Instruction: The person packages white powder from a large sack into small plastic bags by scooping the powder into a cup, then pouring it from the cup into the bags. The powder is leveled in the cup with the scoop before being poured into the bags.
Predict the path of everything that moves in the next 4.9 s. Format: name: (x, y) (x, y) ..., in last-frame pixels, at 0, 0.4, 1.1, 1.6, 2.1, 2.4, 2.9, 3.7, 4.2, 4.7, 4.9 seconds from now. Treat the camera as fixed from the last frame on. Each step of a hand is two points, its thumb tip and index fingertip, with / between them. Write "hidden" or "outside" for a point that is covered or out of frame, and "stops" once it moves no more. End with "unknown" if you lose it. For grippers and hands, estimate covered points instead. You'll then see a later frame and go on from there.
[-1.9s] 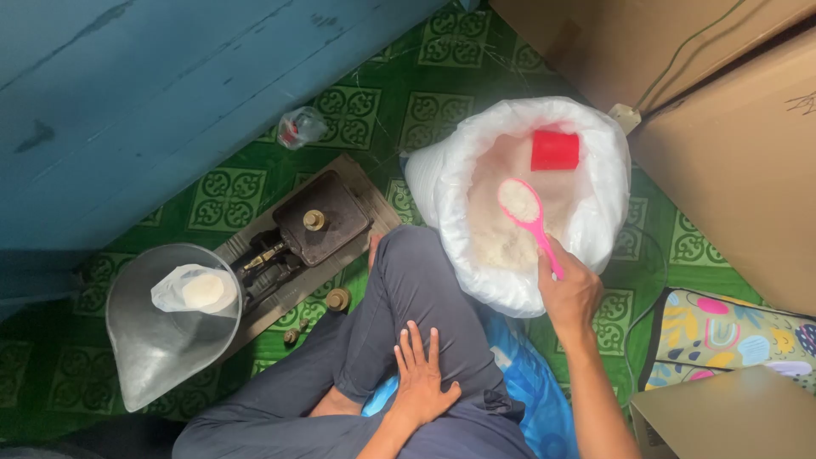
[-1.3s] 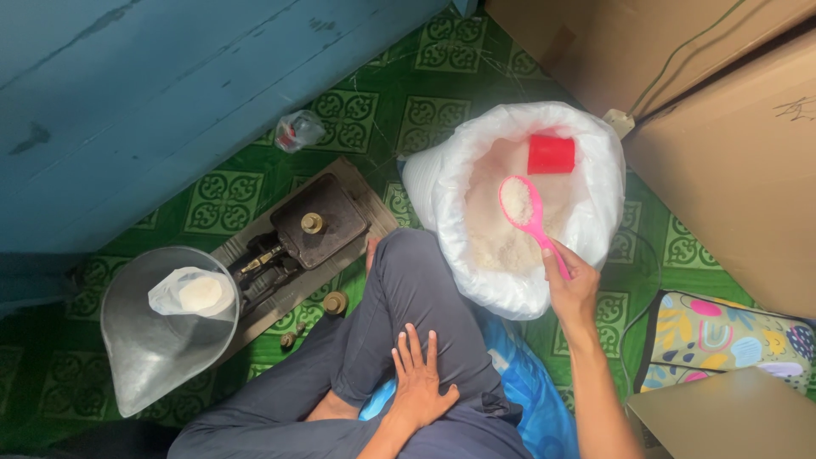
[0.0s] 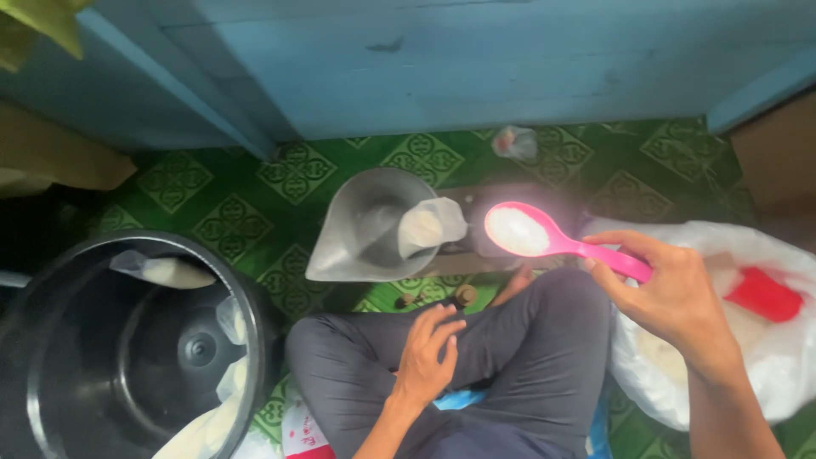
pink plastic scoop: (558, 241) (517, 236) (486, 221) (471, 217) (454, 218) (451, 220) (448, 221) (455, 224) (510, 218) (694, 288) (727, 347)
left hand: (451, 337)/(463, 323) (424, 265)/(433, 238) (408, 260)/(428, 235) (410, 263)/(429, 240) (411, 272)/(392, 222) (414, 272)/(388, 222) (413, 271)/(387, 221) (412, 275)/(386, 224) (415, 302)/(395, 255) (462, 380)/(475, 355) (488, 366)/(503, 347)
right hand: (593, 263)/(590, 245) (543, 244)/(535, 235) (502, 219)/(496, 212) (482, 217)/(478, 207) (461, 223)/(461, 215) (461, 227)/(460, 217) (458, 235)/(459, 227) (472, 240)/(471, 234) (532, 242)/(533, 216) (727, 342)/(731, 304) (761, 395)/(764, 362)

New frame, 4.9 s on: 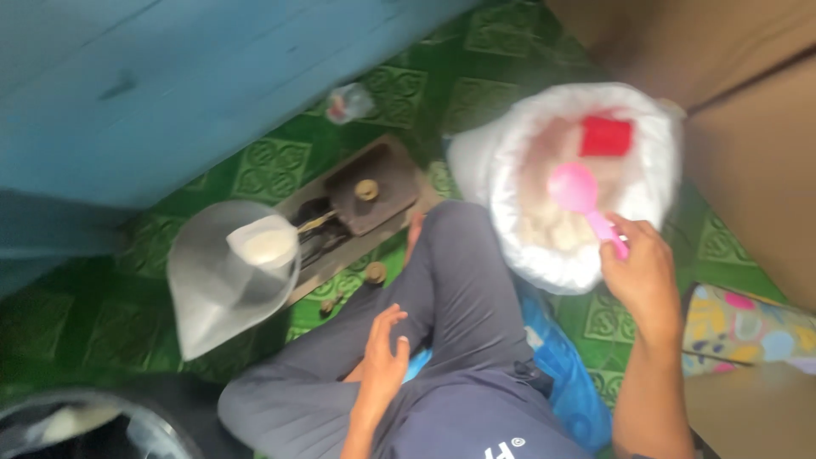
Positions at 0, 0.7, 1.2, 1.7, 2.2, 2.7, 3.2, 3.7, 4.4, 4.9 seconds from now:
pink plastic scoop: (588, 208) (550, 203) (558, 220) stops
small clear plastic bag of white powder: (264, 242) (264, 242) (264, 242) (267, 245) (269, 241) (243, 265) (269, 237) (279, 228) (274, 243) (273, 238)
left hand: (399, 341)/(405, 317) (421, 326)/(427, 303) (350, 331)/(355, 307) (254, 275)/(218, 264) (235, 272)/(196, 250) (185, 305)/(153, 292) (226, 271)/(196, 250) (245, 260)/(215, 241) (239, 337)/(207, 323) (325, 426)/(309, 415)
right hand: (613, 245)/(607, 213) (560, 205)/(567, 202) (472, 223)/(492, 186) (259, 235)/(243, 219) (238, 227)/(238, 227) (190, 256)/(194, 256) (231, 224)/(230, 224) (239, 215)/(236, 213) (262, 240)/(270, 239) (307, 265)/(322, 277)

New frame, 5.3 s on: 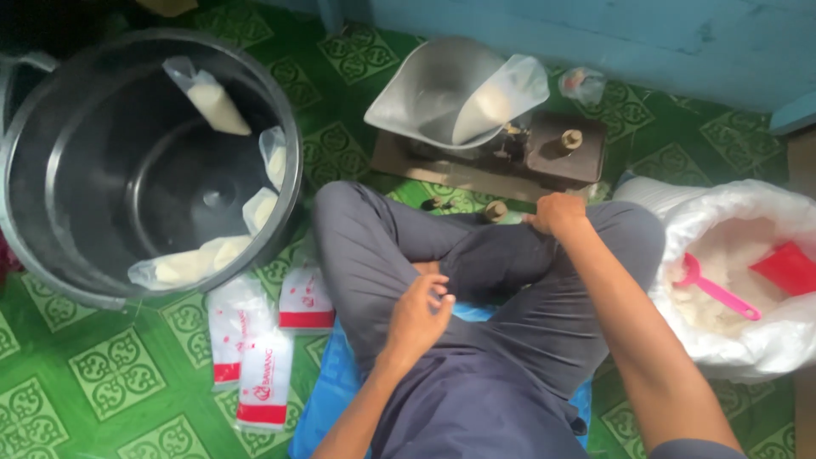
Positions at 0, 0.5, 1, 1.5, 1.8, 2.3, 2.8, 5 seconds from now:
pink plastic scoop: (710, 286) (710, 286) (710, 286) (710, 286) (710, 286) (710, 286) (710, 286) (770, 274)
left hand: (449, 300)/(446, 282) (471, 335)/(470, 314) (462, 357)/(463, 340) (463, 380)/(467, 359) (469, 386)/(471, 365) (456, 336)/(456, 315) (499, 291)/(491, 269) unknown
right hand: (526, 214)/(550, 213) (552, 267)/(591, 271) (597, 275)/(639, 285) (541, 243)/(578, 243) (497, 232)/(528, 228) (501, 230)/(517, 227) (621, 222)/(631, 203) (776, 305)/(779, 297)

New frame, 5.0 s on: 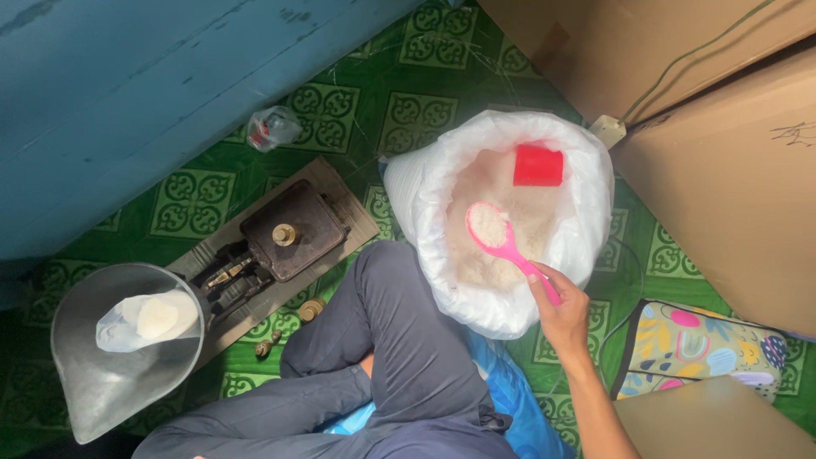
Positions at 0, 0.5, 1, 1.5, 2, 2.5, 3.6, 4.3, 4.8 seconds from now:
pink plastic scoop: (509, 249) (513, 242) (476, 252) (264, 311) (136, 361) (109, 353) (118, 350) (107, 369) (108, 365)
right hand: (531, 276)/(530, 261) (526, 274)/(530, 261) (511, 277)/(514, 257) (310, 313)/(310, 291) (158, 358)/(169, 338) (126, 353)/(142, 331) (137, 356)/(137, 327) (140, 370)/(138, 368) (153, 367)/(125, 358)

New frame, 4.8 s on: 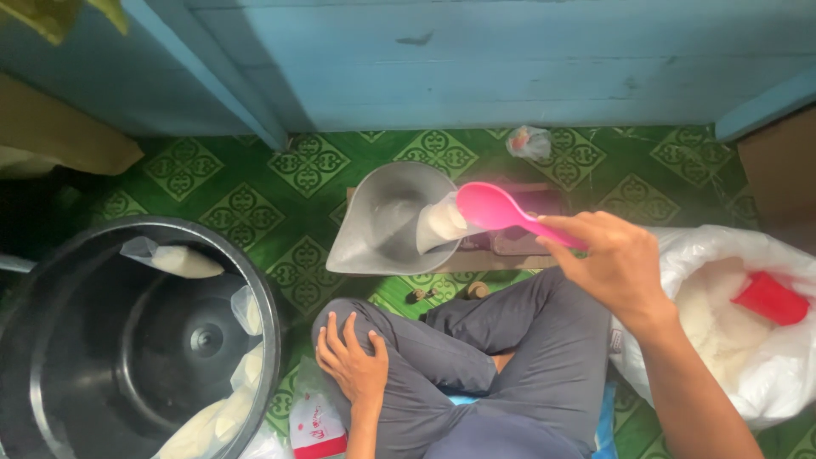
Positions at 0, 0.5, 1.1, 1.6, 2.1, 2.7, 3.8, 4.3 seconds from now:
pink plastic scoop: (516, 215) (667, 228) (774, 337) (710, 325) (730, 326) (743, 344) (752, 349) (759, 314)
left hand: (367, 336)/(352, 317) (371, 335)/(357, 318) (377, 336)/(364, 321) (406, 312)/(395, 298) (394, 318)/(369, 286) (390, 317)/(356, 302) (384, 312)/(363, 295) (432, 321)/(406, 322)
right hand: (545, 235)/(542, 218) (692, 263)/(710, 244) (781, 369)/(785, 359) (715, 368)/(711, 339) (734, 348)/(728, 339) (762, 376)/(749, 373) (761, 380)/(761, 373) (786, 346)/(793, 338)

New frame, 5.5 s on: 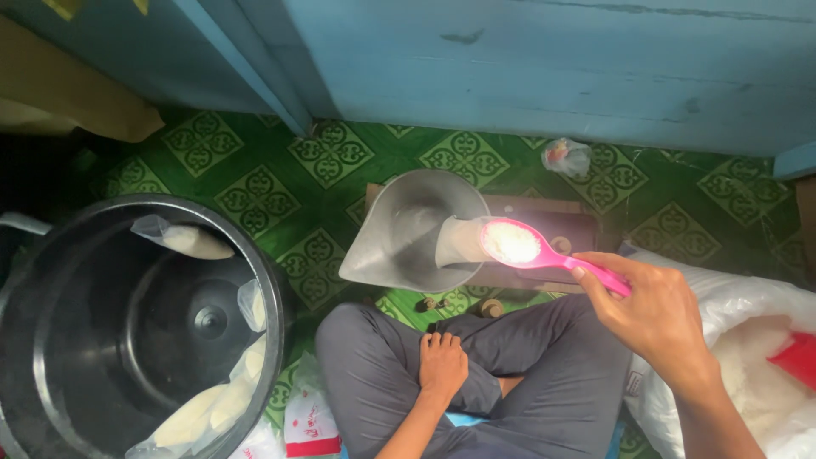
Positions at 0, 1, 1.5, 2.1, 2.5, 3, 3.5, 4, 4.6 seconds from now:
pink plastic scoop: (548, 256) (535, 247) (518, 250) (514, 254) (523, 260) (621, 277) (805, 386) (746, 420) (757, 393)
right hand: (580, 270)/(577, 259) (557, 258)/(560, 248) (541, 272)/(543, 246) (539, 280)/(536, 267) (552, 285)/(548, 273) (644, 311)/(659, 288) outside (750, 452)/(741, 436) (755, 428)/(752, 399)

